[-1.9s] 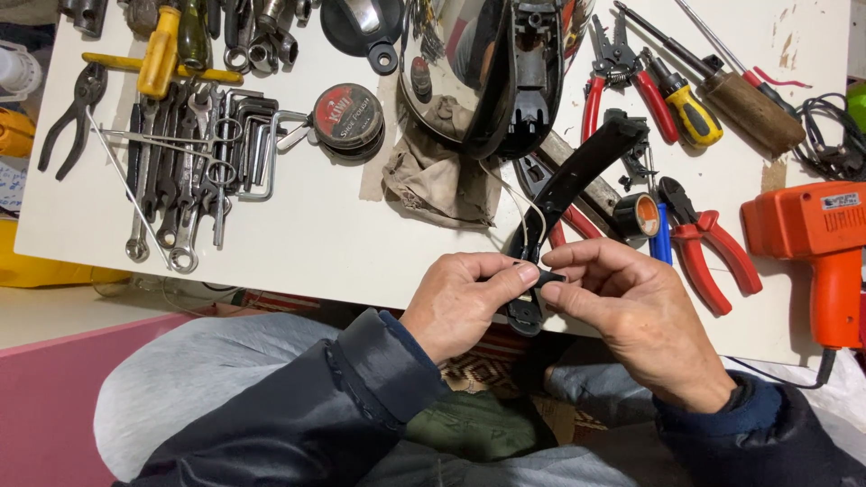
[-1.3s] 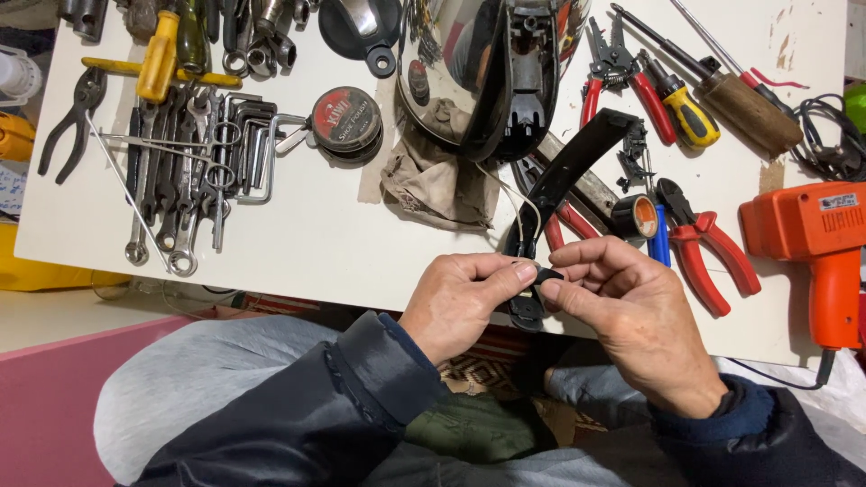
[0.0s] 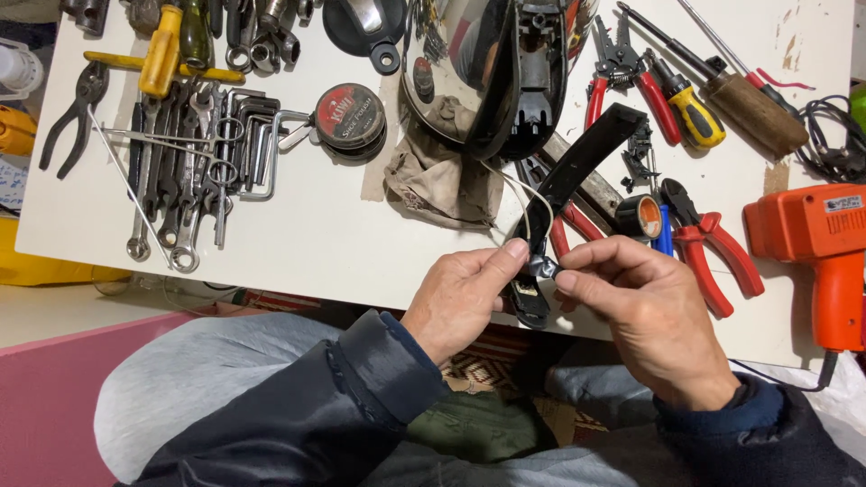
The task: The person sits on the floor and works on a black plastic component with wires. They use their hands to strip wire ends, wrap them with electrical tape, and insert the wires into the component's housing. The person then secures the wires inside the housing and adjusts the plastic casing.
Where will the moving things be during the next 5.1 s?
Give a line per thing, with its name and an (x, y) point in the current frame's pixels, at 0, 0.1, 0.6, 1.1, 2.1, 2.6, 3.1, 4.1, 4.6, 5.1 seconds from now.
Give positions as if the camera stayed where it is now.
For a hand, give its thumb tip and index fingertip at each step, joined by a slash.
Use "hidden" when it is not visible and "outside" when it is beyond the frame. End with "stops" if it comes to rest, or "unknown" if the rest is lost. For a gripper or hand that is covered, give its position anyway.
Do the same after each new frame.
curved black plastic kettle handle with wires: (555, 193) (553, 196) (555, 201) (566, 211) (555, 219) (557, 230) (560, 232) (554, 238) (555, 236) (563, 244)
left hand: (515, 248)/(530, 278) (525, 275)/(537, 273) (520, 296)/(514, 259) (524, 305)/(534, 276) (521, 314)/(517, 267) (523, 313)/(512, 263) (523, 316)/(540, 256) (516, 317)/(538, 265) (520, 319)/(540, 263) (516, 330)/(534, 261)
right hand: (570, 284)/(564, 264) (576, 281)/(572, 260) (581, 277)/(574, 262) (575, 281)/(567, 270) (565, 285)/(557, 275) (564, 293)/(558, 280) (567, 290)/(560, 276) (548, 305)/(544, 296) stops

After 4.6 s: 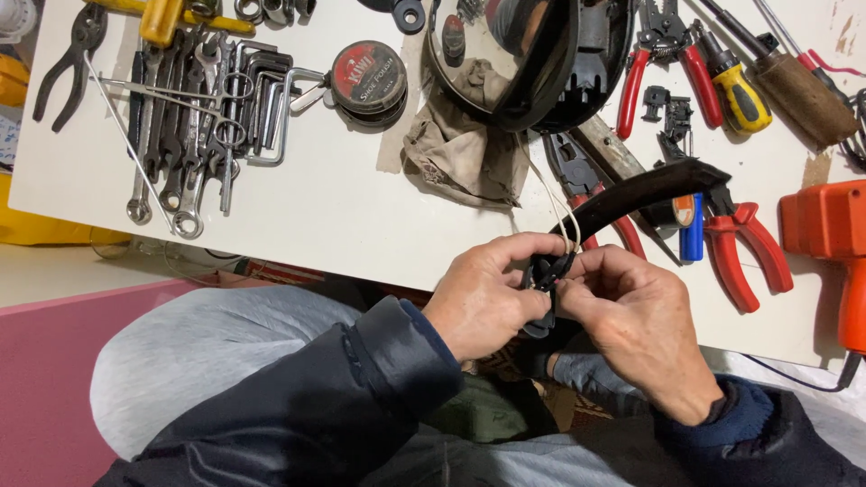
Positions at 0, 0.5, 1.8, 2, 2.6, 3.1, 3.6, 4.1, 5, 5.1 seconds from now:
curved black plastic kettle handle with wires: (585, 222) (593, 231) (593, 236) (588, 235) (578, 234) (568, 236) (563, 225) (571, 224) (555, 227) (556, 227)
left hand: (541, 307)/(566, 250) (537, 318)/(561, 247) (537, 303)/(551, 238) (540, 266)/(549, 244) (526, 289)/(543, 252) (526, 284)/(539, 246) (530, 284)/(536, 247) (530, 289)/(544, 251) stops
right hand: (569, 295)/(561, 286) (569, 292)/(562, 287) (566, 295)/(555, 283) (558, 296)/(550, 290) (564, 289)/(554, 274) (562, 289)/(548, 282) (572, 291)/(559, 289) (573, 288)/(566, 288) (579, 282)/(563, 287) (581, 281)/(566, 286)

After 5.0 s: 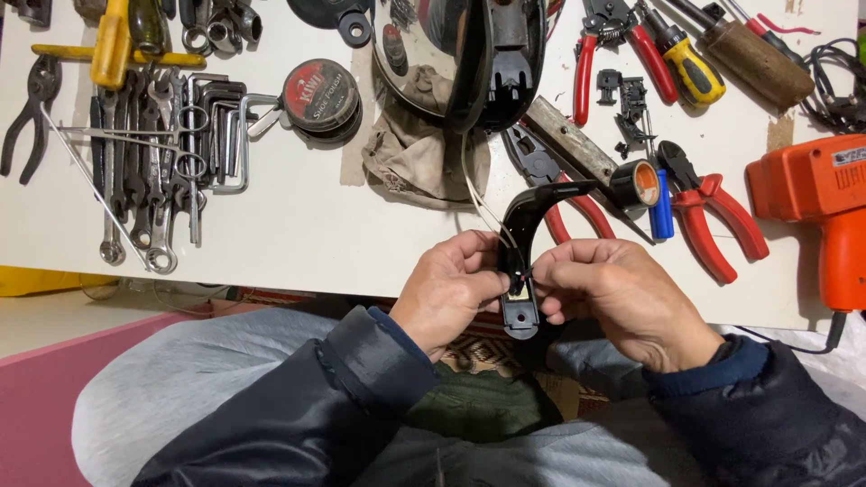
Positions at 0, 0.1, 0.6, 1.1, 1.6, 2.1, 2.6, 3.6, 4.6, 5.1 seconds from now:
curved black plastic kettle handle with wires: (521, 221) (522, 220) (529, 224) (529, 225) (533, 238) (532, 236) (540, 244) (543, 230) (539, 230) (529, 238)
left hand: (499, 286)/(514, 249) (501, 286)/(516, 246) (504, 288)/(518, 251) (503, 285)/(516, 248) (504, 285)/(512, 251) (504, 286)/(510, 249) (506, 287)/(516, 250) (500, 284)/(502, 266) (505, 283)/(512, 254) (515, 284)/(505, 254)
right hand: (551, 272)/(537, 279) (554, 271)/(539, 278) (547, 263)/(546, 283) (542, 277)/(536, 290) (523, 283)/(540, 292) (530, 289)/(532, 292) (522, 285)/(535, 285) (535, 278)/(541, 277) (527, 276)/(535, 271) (524, 282)/(527, 282)

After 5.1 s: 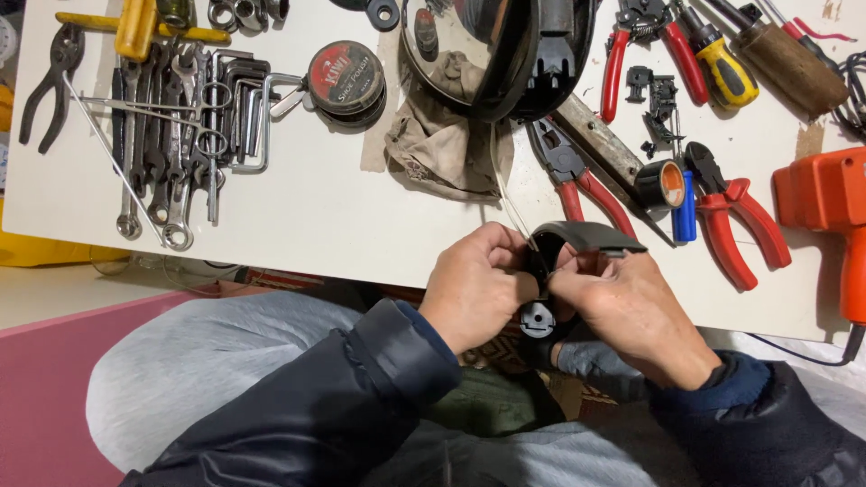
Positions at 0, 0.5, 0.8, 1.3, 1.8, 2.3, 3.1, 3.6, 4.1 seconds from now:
curved black plastic kettle handle with wires: (552, 238) (570, 214) (572, 210) (569, 207) (565, 195) (563, 187) (559, 183) (554, 184) (540, 180)
left hand: (536, 283)/(526, 253) (531, 277)/(535, 249) (534, 277)/(539, 250) (539, 278)/(540, 253) (549, 278)/(547, 254) (535, 271)/(552, 260) (533, 265)/(538, 251) (534, 265)/(544, 253) (526, 260)/(534, 236)
right hand: (546, 282)/(549, 282) (555, 279)/(550, 262) (560, 278)/(555, 256) (562, 277)/(559, 255) (562, 273)/(558, 254) (574, 266)/(566, 257) (580, 266)/(568, 253) (573, 269)/(564, 254) (560, 294)/(555, 255)

